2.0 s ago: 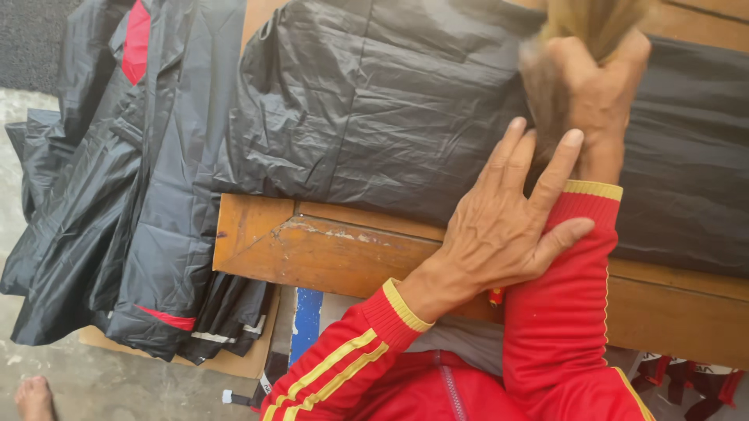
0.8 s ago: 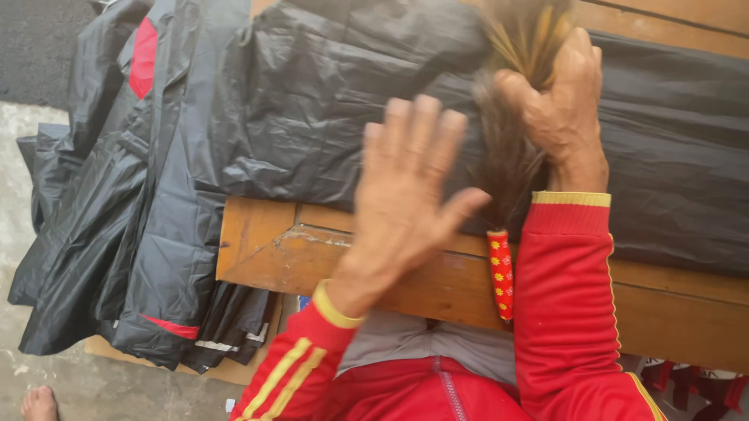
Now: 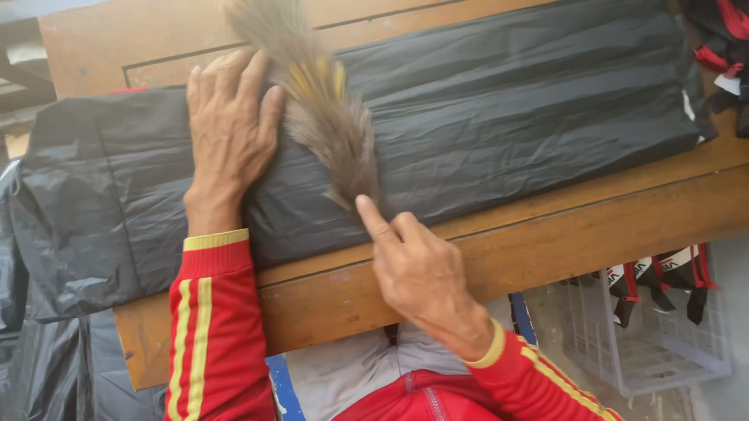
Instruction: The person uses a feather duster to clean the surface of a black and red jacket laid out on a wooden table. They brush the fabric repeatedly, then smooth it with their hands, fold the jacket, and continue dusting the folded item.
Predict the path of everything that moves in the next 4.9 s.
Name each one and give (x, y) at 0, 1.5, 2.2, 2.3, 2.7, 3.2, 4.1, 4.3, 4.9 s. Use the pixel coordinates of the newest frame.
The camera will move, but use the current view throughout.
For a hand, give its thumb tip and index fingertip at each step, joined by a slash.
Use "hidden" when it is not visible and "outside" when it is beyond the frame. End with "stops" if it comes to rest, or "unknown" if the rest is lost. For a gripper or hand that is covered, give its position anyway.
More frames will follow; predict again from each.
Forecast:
brown feather duster with red handle: (337, 140) (653, 79) (680, 63) stops
black and red jacket: (380, 138) (319, 173) (331, 163) (330, 162) (320, 179) (326, 190) (294, 102) (318, 220) (314, 209)
left hand: (277, 91)/(263, 53) (410, 77)/(395, 49) (209, 113)/(183, 94) (213, 121)/(181, 96) (184, 206)/(151, 135) (172, 201)/(152, 177) unknown
right hand: (380, 244)/(366, 200) (653, 179)/(658, 146) (507, 82)/outside (499, 82)/outside (511, 88)/(500, 36) (525, 85)/(543, 55) (662, 106)/(644, 67) (604, 197)/(563, 178) (557, 123)/(574, 112)

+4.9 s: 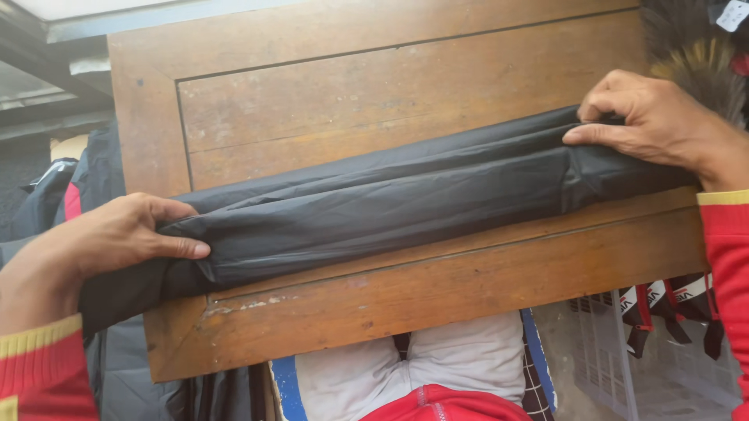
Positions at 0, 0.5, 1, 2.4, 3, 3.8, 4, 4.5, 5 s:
black and red jacket: (345, 208) (345, 208) (353, 208) (341, 199) (331, 200) (334, 194) (332, 193) (335, 183) (269, 190)
left hand: (208, 252)/(200, 242) (208, 246)/(191, 223) (207, 248)/(165, 226) (406, 167)/(373, 165) (397, 153)/(384, 157) (393, 139)/(385, 141) (389, 135)/(381, 144) (370, 133)/(364, 135) (342, 141)/(328, 132)
right hand: (574, 142)/(590, 133) (592, 215)/(583, 131) (552, 165)/(564, 121) (418, 167)/(449, 149) (414, 152)/(444, 145) (422, 127)/(449, 125) (418, 134)/(430, 123) (395, 190)/(401, 138) (314, 209)/(318, 158)

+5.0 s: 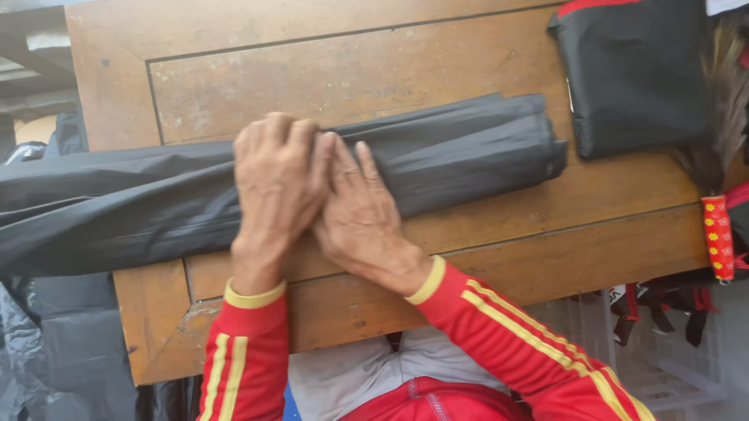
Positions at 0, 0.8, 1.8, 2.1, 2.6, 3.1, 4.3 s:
black and red jacket: (252, 193) (226, 193) (245, 189) (244, 191) (240, 186) (235, 193) (284, 177)
left hand: (331, 139)/(316, 129) (368, 162)/(342, 106) (365, 159)/(353, 109) (384, 167)/(355, 108) (374, 165)/(355, 106) (373, 156)/(352, 107) (434, 151)/(405, 88)
right hand: (302, 211)/(306, 157) (320, 177)/(329, 123) (313, 187)/(348, 109) (370, 168)/(407, 98) (337, 188)/(372, 105) (294, 214)/(324, 122) (461, 151)/(485, 84)

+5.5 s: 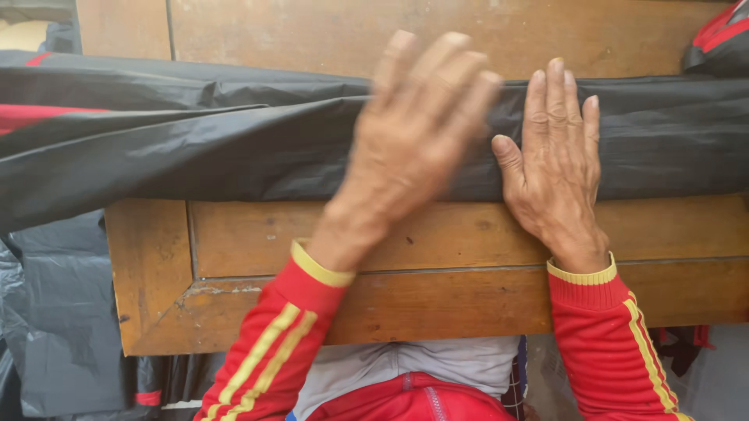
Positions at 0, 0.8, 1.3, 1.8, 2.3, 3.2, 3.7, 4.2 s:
black and red jacket: (392, 140) (406, 141) (395, 144) (406, 138) (410, 141) (446, 142) (505, 144) (500, 146)
left hand: (483, 117)/(495, 82) (428, 117)/(417, 48) (431, 121)/(414, 49) (430, 119)/(416, 48) (428, 116)/(416, 46) (442, 117)/(424, 48) (449, 105)/(440, 59) (449, 105)/(441, 60)
right hand: (500, 141)/(539, 77) (425, 188)/(474, 88) (504, 137)/(570, 59) (431, 164)/(474, 73) (386, 185)/(436, 77) (466, 164)/(511, 75) (420, 205)/(460, 93) (483, 165)/(561, 72)

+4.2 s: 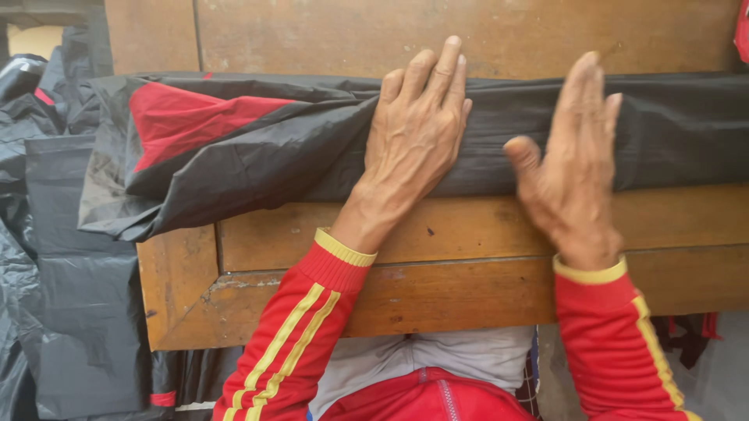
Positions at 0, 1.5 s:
black and red jacket: (521, 137) (626, 159)
left hand: (468, 99)/(461, 55) (551, 118)/(554, 83)
right hand: (507, 154)/(579, 64) (560, 189)/(614, 95)

